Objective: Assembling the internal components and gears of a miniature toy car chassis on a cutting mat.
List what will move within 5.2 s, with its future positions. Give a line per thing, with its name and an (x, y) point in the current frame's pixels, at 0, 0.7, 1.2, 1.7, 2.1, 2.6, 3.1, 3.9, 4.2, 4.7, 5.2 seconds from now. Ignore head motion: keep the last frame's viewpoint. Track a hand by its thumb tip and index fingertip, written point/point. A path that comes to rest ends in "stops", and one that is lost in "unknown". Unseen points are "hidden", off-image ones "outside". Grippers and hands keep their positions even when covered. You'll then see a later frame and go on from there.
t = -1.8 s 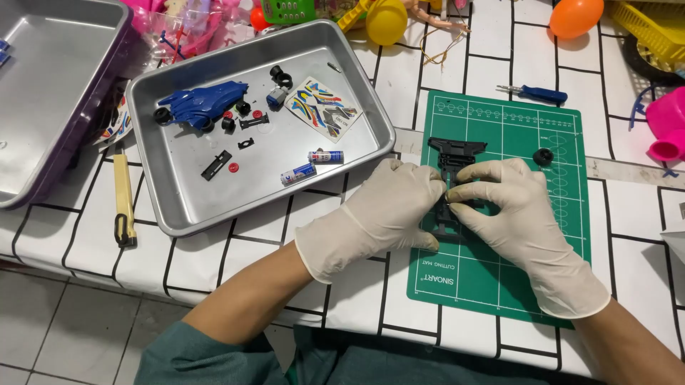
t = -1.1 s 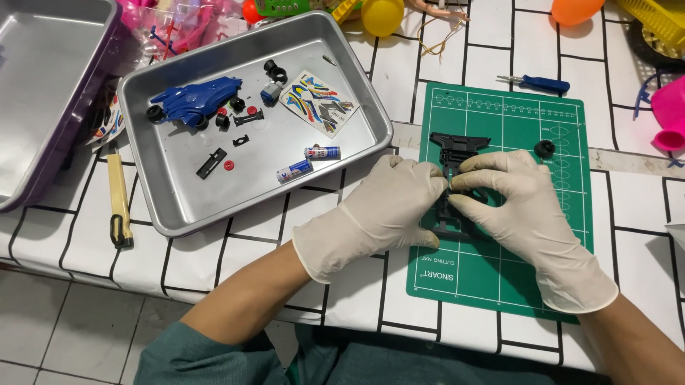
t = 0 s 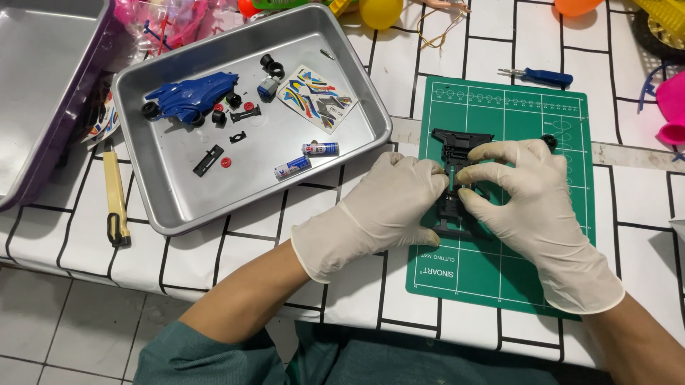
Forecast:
blue toy car body shell: (192, 95) (192, 95) (192, 95) (192, 95) (192, 95) (215, 91) (150, 54) (198, 81) (146, 101) stops
colourful sticker sheet: (317, 99) (317, 99) (317, 99) (317, 99) (317, 99) (317, 99) (317, 99) (317, 99) (322, 100) (296, 53) (296, 87)
left hand: (435, 246)/(434, 187) (434, 246)/(434, 187) (435, 244)/(433, 186) (435, 253)/(436, 185) (359, 112)/(361, 84) (246, 120)/(210, 80) (173, 92)/(165, 76) (234, 91)/(234, 51) (287, 108)/(308, 89) (268, 65)/(273, 51) (281, 85)/(282, 83)
right hand: (463, 191)/(462, 184) (462, 190)/(459, 186) (465, 196)/(456, 190) (469, 188)/(460, 182) (518, 167)/(508, 162) (540, 156)/(536, 147) (545, 159)/(539, 144) (544, 158)/(536, 146) (543, 163)/(539, 146) (544, 162)/(541, 145) (543, 161)/(536, 148)

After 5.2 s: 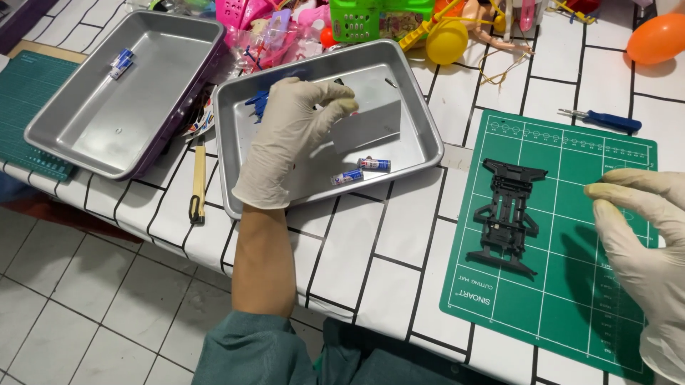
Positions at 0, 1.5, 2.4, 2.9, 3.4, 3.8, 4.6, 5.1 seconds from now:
blue toy car body shell: (258, 104) (295, 95) (281, 102) stops
colourful sticker sheet: (366, 107) (380, 154) stops
small metal contact clip: hidden hidden hidden hidden (525, 225) hidden hidden (511, 227)
left hand: (353, 105)/(354, 103) (290, 112)/(292, 99) (329, 114)/(325, 109) (421, 114)/(418, 117) (525, 215)/(533, 213) (544, 226)/(548, 221) (481, 278)/(500, 214) (480, 279)/(506, 208)
right hand: (601, 200)/(594, 187) (596, 204)/(592, 187) (597, 203)/(594, 184) (590, 201)/(587, 194) (535, 250)/(534, 225) (534, 245)/(536, 232) (519, 235)/(521, 230) (517, 226)/(520, 226)

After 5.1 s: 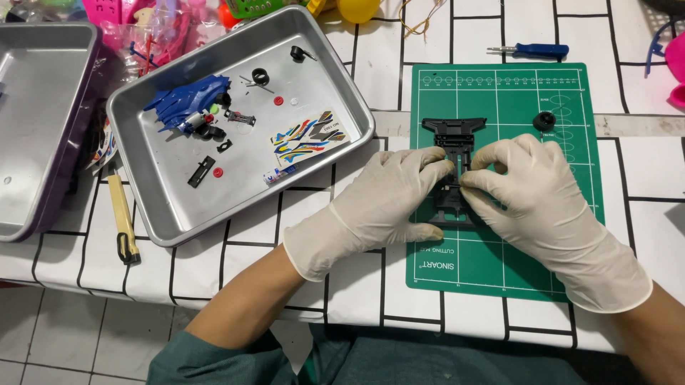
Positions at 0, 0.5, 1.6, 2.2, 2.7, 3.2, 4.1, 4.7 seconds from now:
small metal contact clip: (458, 183) hidden (454, 198) stops
left hand: (440, 241)/(450, 164) (441, 242)/(451, 178) (441, 243)/(449, 173) (441, 243)/(448, 174) (449, 253)/(448, 169) (236, 70)/(245, 67) (253, 83)/(255, 78) (204, 88)/(221, 91)
right hand: (464, 180)/(466, 180) (462, 187)/(463, 182) (479, 196)/(464, 176) (478, 192)/(462, 176) (488, 189)/(468, 165) (501, 171)/(487, 156) (506, 170)/(492, 156) (508, 170)/(493, 155)

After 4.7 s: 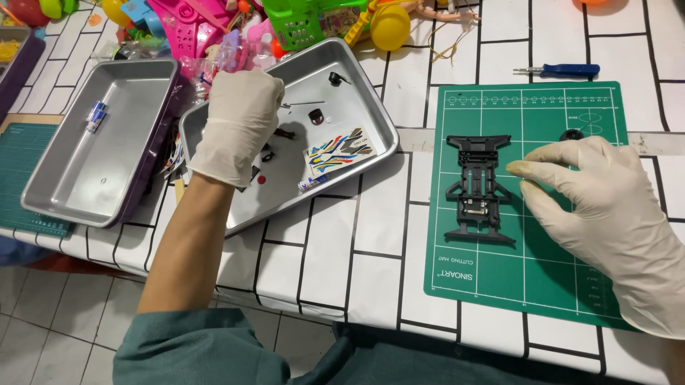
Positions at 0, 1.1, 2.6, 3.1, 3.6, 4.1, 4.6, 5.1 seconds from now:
left hand: (255, 109)/(268, 110) (486, 193)/(487, 204) (496, 213)/(489, 199) (488, 195)/(486, 181) (476, 177)/(476, 170) (473, 191)/(464, 131) (457, 176)/(461, 133) (457, 176)/(465, 139)
right hand: (528, 184)/(512, 169) (500, 195)/(511, 165) (501, 198)/(497, 189) (498, 193)/(498, 177) (494, 174)/(491, 160) (489, 148)/(483, 154) stops

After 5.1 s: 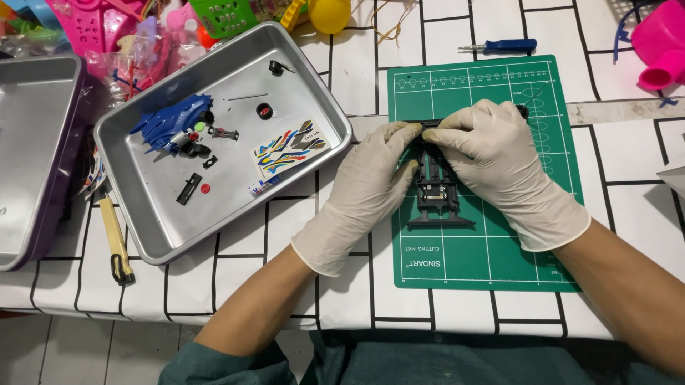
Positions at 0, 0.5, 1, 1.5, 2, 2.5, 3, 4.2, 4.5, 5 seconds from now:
left hand: (415, 163)/(420, 124) (419, 167)/(422, 134) (422, 166)/(427, 137) (422, 168)/(427, 137) (423, 167)/(427, 135) (424, 168)/(427, 132) (417, 163)/(427, 134) (324, 94)/(326, 106) (257, 112)/(260, 95) (258, 122)/(263, 111)
right hand: (442, 130)/(433, 139) (445, 134)/(432, 141) (450, 132)/(438, 135) (453, 137)/(440, 131) (451, 143)/(438, 136) (453, 137)/(439, 130) (455, 135)/(441, 128) (478, 126)/(463, 114) (484, 121)/(471, 110) (501, 110)/(492, 104)

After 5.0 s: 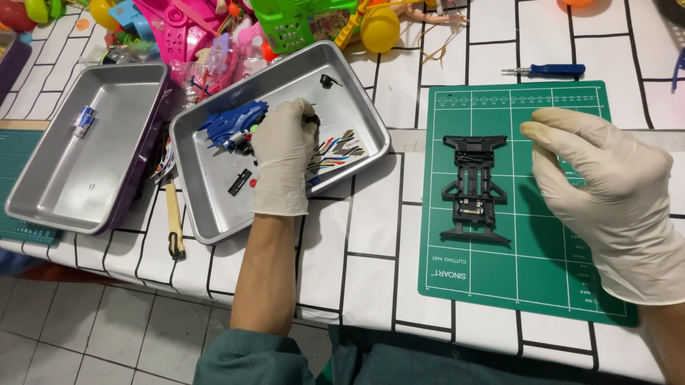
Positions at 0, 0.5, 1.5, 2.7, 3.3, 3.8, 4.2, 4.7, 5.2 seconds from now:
black wheel hub with axle: (326, 81) (326, 81) (394, 104) (469, 182) hidden hidden hidden (314, 129) (314, 129)
left hand: (306, 128)/(312, 119) (297, 118)/(304, 100) (397, 100)/(397, 105) (471, 180)/(458, 185) (440, 160)/(434, 145) (311, 127)/(317, 106) (337, 114)/(330, 98) (458, 185)/(459, 162) (455, 172)/(460, 137)
right hand: (539, 131)/(529, 124) (546, 129)/(534, 122) (526, 149)/(515, 137) (465, 186)/(477, 177) (487, 181)/(500, 179) (496, 175)/(520, 152) (512, 167)/(517, 147) (498, 166)/(494, 157) (484, 153)/(479, 140)

